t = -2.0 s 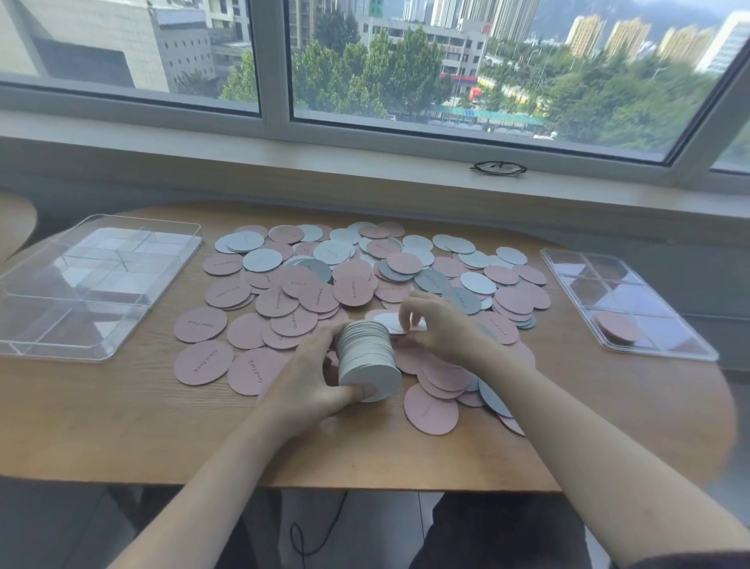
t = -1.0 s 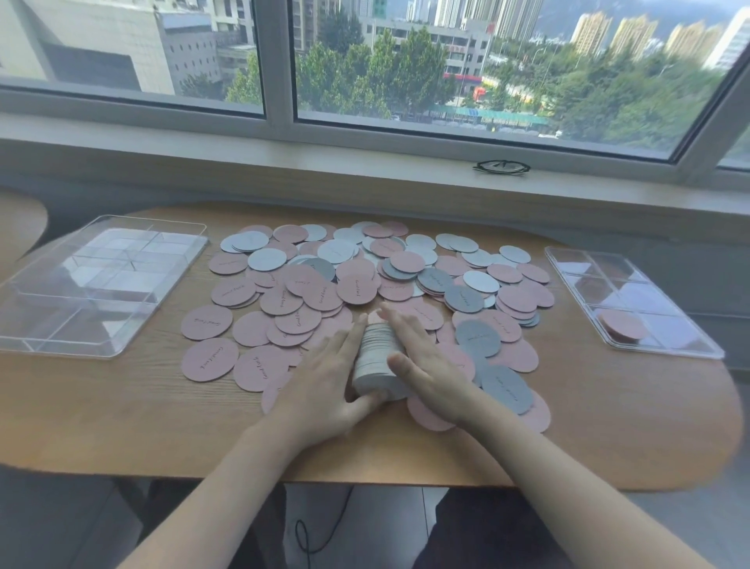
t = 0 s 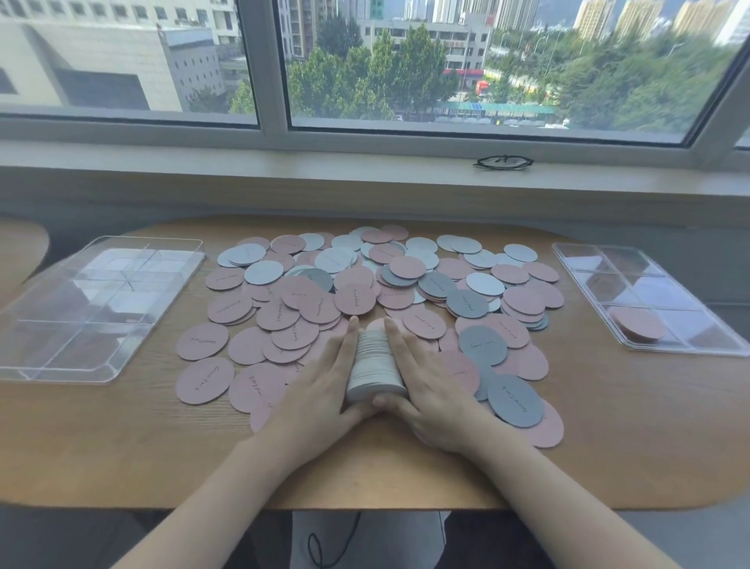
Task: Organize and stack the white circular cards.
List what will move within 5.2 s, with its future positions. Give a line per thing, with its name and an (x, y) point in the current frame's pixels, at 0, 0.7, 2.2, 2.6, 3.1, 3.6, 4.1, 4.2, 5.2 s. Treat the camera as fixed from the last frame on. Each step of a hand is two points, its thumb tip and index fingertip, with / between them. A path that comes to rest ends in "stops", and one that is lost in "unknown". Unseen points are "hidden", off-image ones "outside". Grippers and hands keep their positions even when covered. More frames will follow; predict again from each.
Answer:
stack of white circular cards: (375, 365) (373, 325) (377, 318) (379, 319) (382, 320) (385, 323) (382, 323) (382, 323) (390, 329)
left hand: (386, 400)/(353, 314) (321, 324)/(327, 296) (337, 275)/(343, 249) (327, 246)/(345, 241) (377, 295)/(370, 280) (338, 262)/(344, 267) (266, 273)/(263, 253) (265, 261)/(268, 246) (391, 292)/(388, 280)
right hand: (370, 392)/(386, 316) (368, 337)/(381, 283) (374, 330)/(381, 281) (370, 340)/(390, 272) (370, 337)/(384, 284) (372, 352)/(384, 290) (367, 352)/(382, 286) (367, 352)/(382, 284) (366, 363)/(382, 280)

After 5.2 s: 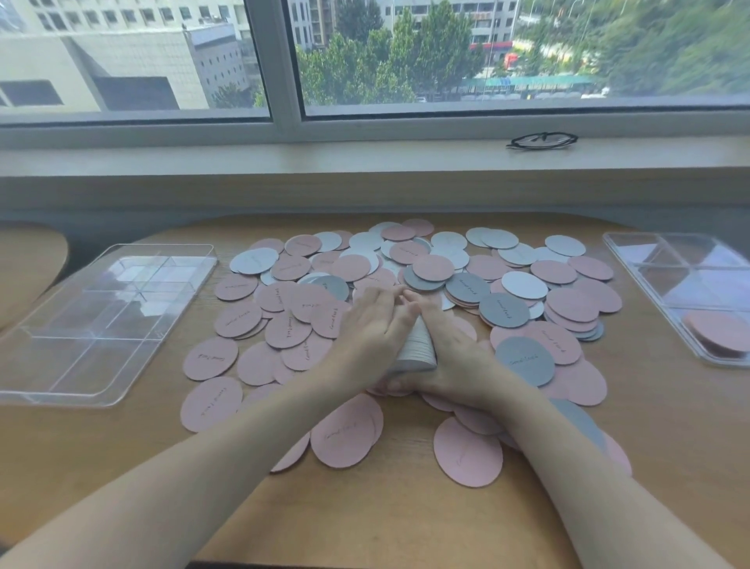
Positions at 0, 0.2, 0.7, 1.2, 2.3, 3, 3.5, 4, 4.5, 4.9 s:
stack of white circular cards: (414, 346) (415, 347) (404, 342) (402, 340) (411, 343) (408, 342) (398, 335) stops
gray circular card: (330, 289) (330, 289) (330, 289) (330, 289) (330, 289) (330, 289) (330, 289) (330, 289) (330, 289) (322, 306)
left hand: (413, 303)/(410, 286) (416, 304)/(407, 279) (258, 254)/(246, 248) (260, 267)/(247, 243) (403, 297)/(409, 281) (423, 360)/(403, 289) (412, 359)/(385, 282) (412, 350)/(385, 286) (326, 291)/(326, 274) (311, 313)/(319, 289)
right hand: (385, 388)/(403, 288) (382, 385)/(397, 305) (385, 384)/(399, 308) (385, 384)/(396, 308) (389, 383)/(411, 284) (385, 386)/(411, 284) (386, 375)/(411, 295) (382, 365)/(408, 286) stops

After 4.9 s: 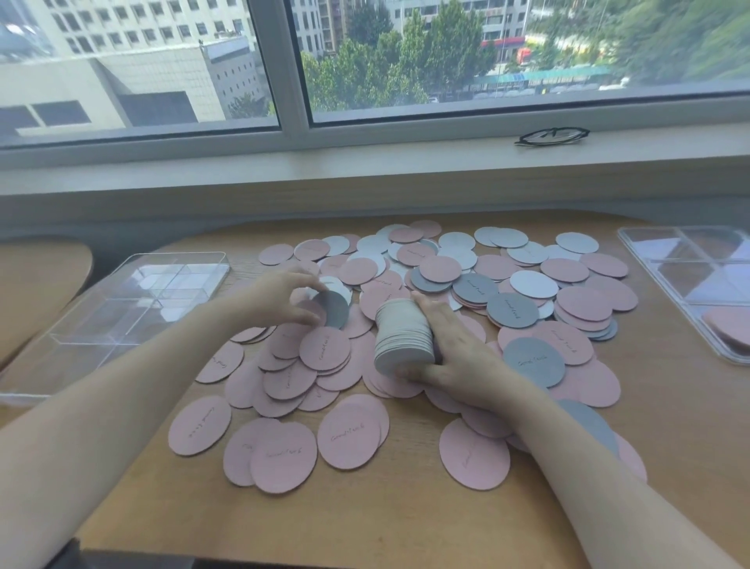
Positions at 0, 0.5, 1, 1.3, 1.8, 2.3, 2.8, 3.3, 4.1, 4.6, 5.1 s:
gray circular card: (329, 310) (323, 324) stops
white circular card: (334, 287) (338, 295) (321, 286) (318, 288) (323, 328) (305, 318) (352, 297) hidden hidden hidden hidden
white circular card: hidden hidden hidden hidden hidden hidden (314, 332) (314, 332) (302, 331) (402, 307) hidden
left hand: (320, 317)/(328, 293) (337, 297)/(334, 274) (320, 278)/(327, 264) (308, 279)/(317, 276) (332, 332)/(329, 326) (298, 308)/(307, 309) (340, 293)/(342, 287) (394, 303)/(397, 281) (315, 323)/(313, 322) (389, 292)/(398, 311) (397, 335)/(396, 286)

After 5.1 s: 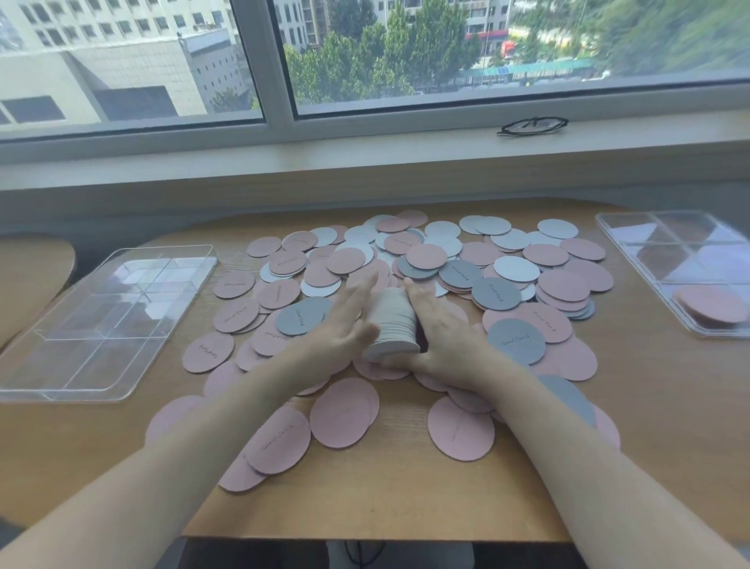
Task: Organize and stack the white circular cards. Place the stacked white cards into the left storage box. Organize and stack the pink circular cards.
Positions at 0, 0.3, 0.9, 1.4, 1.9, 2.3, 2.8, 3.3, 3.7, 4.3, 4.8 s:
stack of white circular cards: (391, 325) (393, 322) (391, 317) (384, 318) (258, 273) (107, 257) (91, 237) (119, 255) stops
left hand: (383, 317)/(382, 272) (400, 324)/(388, 273) (397, 319)/(383, 271) (380, 345)/(366, 275) (243, 279)/(239, 230) (82, 250)/(76, 222) (95, 246)/(56, 203) (106, 251)/(90, 226) (104, 252)/(72, 223) (243, 416)/(245, 355) (335, 418)/(333, 363)
right hand: (381, 355)/(406, 274) (379, 366)/(406, 270) (395, 322)/(407, 275) (375, 355)/(395, 274) (255, 291)/(259, 235) (81, 250)/(110, 221) (82, 225)/(103, 218) (96, 231)/(122, 217) (103, 235)/(117, 210) (253, 403)/(250, 358) (355, 409)/(355, 369)

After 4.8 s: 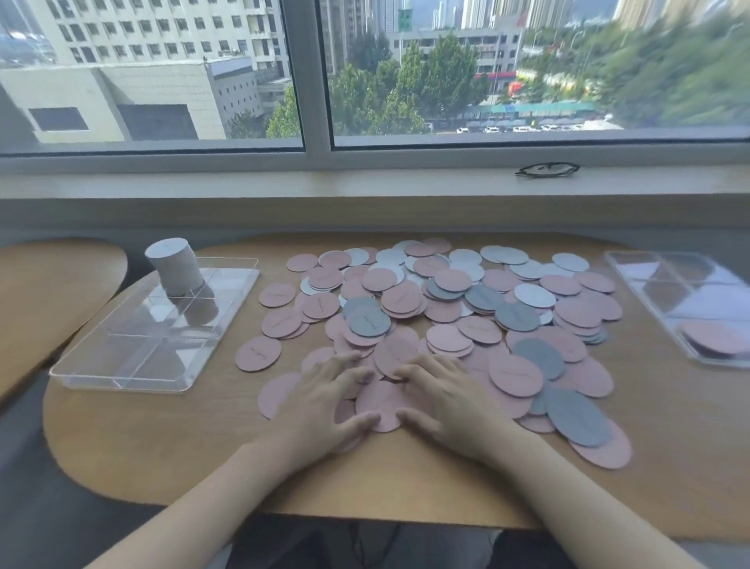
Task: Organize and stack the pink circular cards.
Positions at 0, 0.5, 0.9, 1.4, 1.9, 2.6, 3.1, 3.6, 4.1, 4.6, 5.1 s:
stack of pink circular cards: hidden hidden (451, 337) (434, 342) (412, 351) stops
left hand: (380, 416)/(375, 369) (392, 378)/(388, 347) (391, 379)/(397, 358) (422, 368)/(414, 333) (408, 359)/(408, 327) (404, 358)/(403, 356) (405, 361)/(408, 358) (408, 362)/(413, 327) (403, 361)/(405, 348) (406, 362)/(416, 341) (404, 360)/(408, 350)
right hand: (396, 410)/(394, 375) (400, 377)/(414, 330) (439, 354)/(452, 331) (441, 344)/(438, 340) (425, 359)/(409, 327) (443, 363)/(456, 337) (451, 342)/(460, 347) (436, 353)/(429, 346) (439, 365)/(443, 334) (465, 326)/(460, 337) (458, 353)/(472, 329)

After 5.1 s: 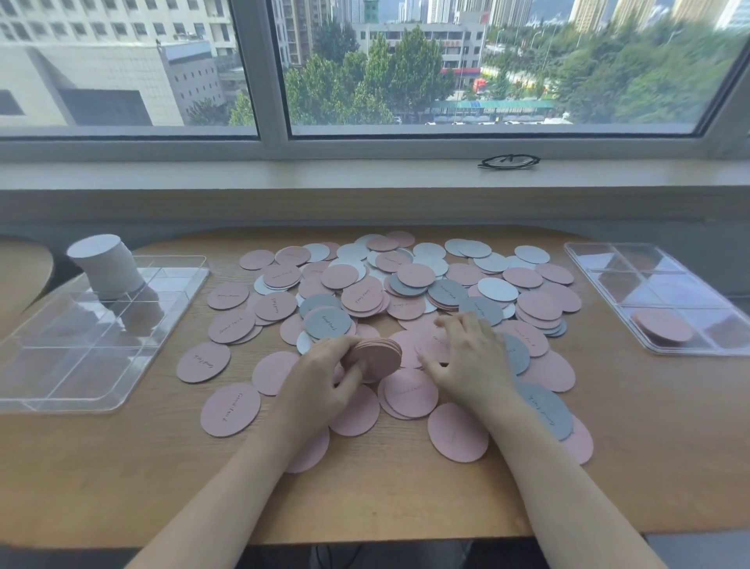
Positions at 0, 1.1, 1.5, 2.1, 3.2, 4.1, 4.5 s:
stack of pink circular cards: (375, 358) (379, 362) (377, 361) (379, 358) (394, 353) (409, 341) (405, 343)
left hand: (363, 364)/(367, 352) (366, 366)/(371, 354) (366, 364)/(367, 354) (368, 361)/(370, 333) (349, 339)/(355, 344) (367, 367)/(345, 335) (338, 348)/(336, 351)
right hand: (421, 352)/(435, 326) (424, 332)/(425, 328) (398, 363)/(426, 333) (384, 361)/(380, 328) (401, 363)/(396, 338) (421, 353)/(413, 323) (417, 357)/(409, 325)

